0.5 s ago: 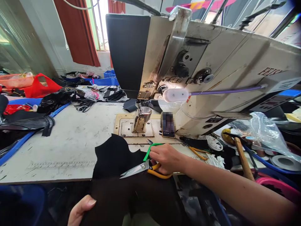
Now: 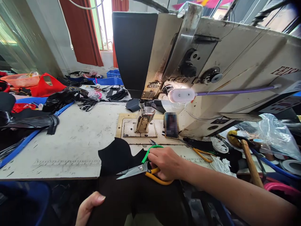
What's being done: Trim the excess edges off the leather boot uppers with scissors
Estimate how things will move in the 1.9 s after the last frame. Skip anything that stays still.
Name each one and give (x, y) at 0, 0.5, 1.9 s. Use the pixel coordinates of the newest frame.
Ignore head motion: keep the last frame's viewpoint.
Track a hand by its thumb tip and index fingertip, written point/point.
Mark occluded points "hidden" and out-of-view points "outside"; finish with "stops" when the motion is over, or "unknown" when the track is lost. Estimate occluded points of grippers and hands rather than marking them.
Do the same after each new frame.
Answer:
scissors with green and yellow handles: (145, 168) (143, 168) (167, 144)
right hand: (157, 166)/(154, 164) (155, 166)/(152, 164) (171, 151)/(173, 149)

